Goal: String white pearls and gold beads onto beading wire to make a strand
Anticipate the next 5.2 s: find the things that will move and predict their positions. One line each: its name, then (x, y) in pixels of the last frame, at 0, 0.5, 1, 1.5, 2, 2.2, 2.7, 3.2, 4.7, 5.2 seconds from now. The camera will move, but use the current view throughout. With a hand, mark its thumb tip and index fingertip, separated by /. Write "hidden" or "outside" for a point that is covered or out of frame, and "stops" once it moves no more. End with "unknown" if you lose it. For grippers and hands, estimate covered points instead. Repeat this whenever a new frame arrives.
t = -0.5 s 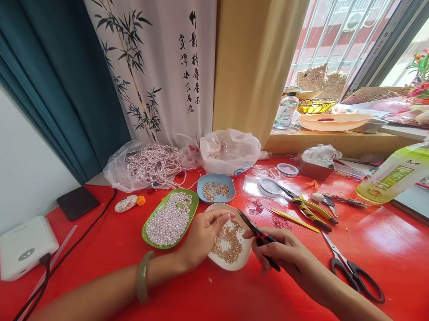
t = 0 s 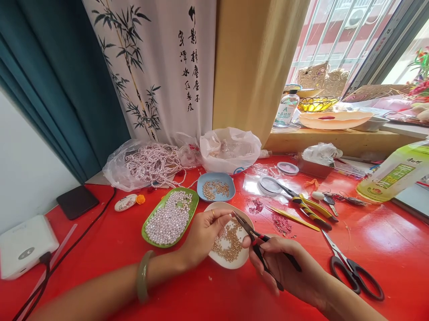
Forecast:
left hand: (231, 215)/(237, 219) (232, 215)/(237, 218) (230, 214)/(235, 225) (232, 215)/(234, 224) (236, 222)/(239, 215) stops
right hand: (262, 246)/(242, 242) (262, 246)/(245, 243) (257, 247)/(247, 251) (258, 243)/(247, 244) (264, 242)/(249, 237) (264, 244)/(246, 231) (262, 245)/(248, 239) (264, 248)/(247, 241) (263, 247)/(249, 233) (264, 247)/(247, 233)

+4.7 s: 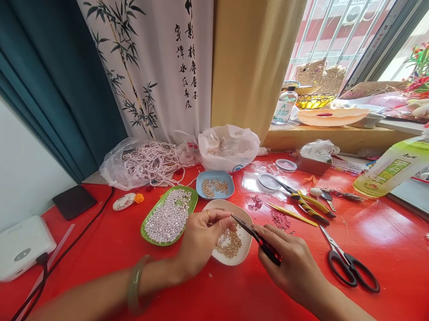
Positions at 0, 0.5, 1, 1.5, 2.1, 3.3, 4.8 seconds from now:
left hand: (232, 218)/(235, 221) (234, 216)/(236, 213) (232, 214)/(235, 212) (232, 216)/(236, 214) (231, 218)/(236, 216) (231, 217)/(234, 213) (232, 217)/(237, 219)
right hand: (263, 243)/(248, 230) (264, 244)/(247, 230) (266, 240)/(251, 224) (266, 240)/(251, 225) (265, 241)/(250, 228) (270, 237)/(254, 221) (268, 240)/(253, 230)

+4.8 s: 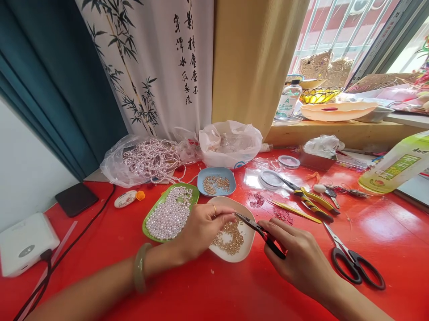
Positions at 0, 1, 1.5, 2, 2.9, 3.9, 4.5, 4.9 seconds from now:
black-handled pliers: (259, 230) (259, 231) (275, 213) (279, 215) stops
pearl and gold bead strand: hidden hidden (223, 223) (230, 256) (242, 250) (231, 244) (225, 231) (225, 230)
left hand: (234, 215)/(239, 216) (233, 214)/(236, 217) (234, 204)/(239, 207) (250, 228)/(253, 221) (249, 261)/(259, 247) (244, 231)/(239, 220) (233, 217)/(230, 215) (232, 216)/(229, 214)
right hand: (271, 237)/(255, 227) (269, 237)/(255, 226) (277, 219)/(285, 217) (241, 253)/(237, 240) (251, 247)/(258, 262) (237, 230)/(242, 234) (223, 173)/(220, 176) (215, 177)/(214, 175)

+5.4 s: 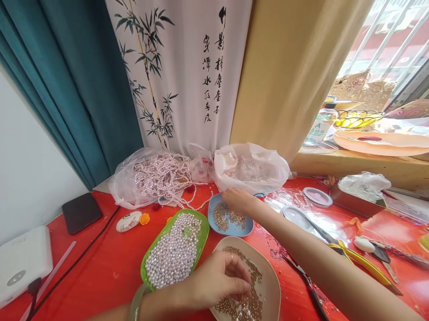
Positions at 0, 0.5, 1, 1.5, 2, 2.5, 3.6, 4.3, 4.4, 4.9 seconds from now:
pearl and gold bead strand: (244, 309) (239, 314) (241, 315) outside (241, 298) (240, 301) (233, 297) (234, 298) (234, 296) (241, 312)
left hand: (251, 291)/(247, 284) (251, 290)/(246, 281) (255, 297)/(248, 286) (261, 302)/(257, 293) (251, 270)/(249, 258) (247, 275)/(246, 268) (197, 230)/(200, 228) (195, 227)/(199, 228) (199, 226)/(202, 225) (244, 268)/(241, 257)

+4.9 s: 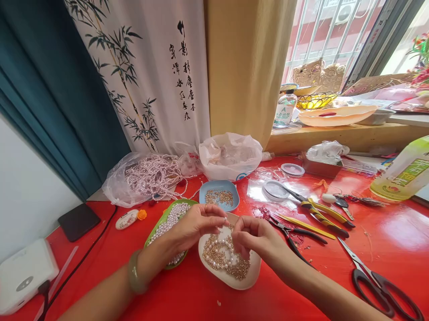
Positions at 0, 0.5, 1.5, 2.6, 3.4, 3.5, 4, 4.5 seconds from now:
pearl and gold bead strand: (225, 250) (223, 250) (222, 250) (220, 251) (222, 251) (222, 249) (216, 236) (212, 238)
left hand: (226, 222)/(225, 218) (230, 228)/(229, 225) (232, 233)/(235, 229) (228, 229)/(237, 229) (211, 246)/(212, 251) (215, 240)/(217, 242) (221, 218)/(220, 219) (224, 217)/(225, 220)
right hand: (236, 237)/(240, 242) (237, 241)/(242, 245) (235, 239)/(239, 247) (242, 234)/(227, 227) (229, 240)/(223, 246) (228, 236)/(225, 243) (231, 223)/(231, 225) (231, 226)/(233, 226)

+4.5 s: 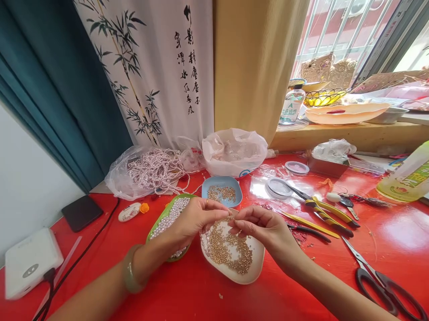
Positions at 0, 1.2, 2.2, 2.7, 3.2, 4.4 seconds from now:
black-handled pliers: (292, 226) (292, 226) (292, 226) (292, 226) (292, 226) (270, 218)
pearl and gold bead strand: (216, 234) (216, 233) (218, 233) (236, 240) (208, 244) (219, 246)
left hand: (229, 213)/(229, 216) (230, 216)/(233, 216) (233, 216)/(239, 213) (237, 227)/(242, 222) (225, 205)/(224, 210) (231, 215)/(230, 216)
right hand: (236, 222)/(237, 222) (237, 221)/(237, 223) (238, 222)/(239, 220) (238, 226)/(240, 222) (276, 214)/(276, 218) (270, 230)/(264, 224)

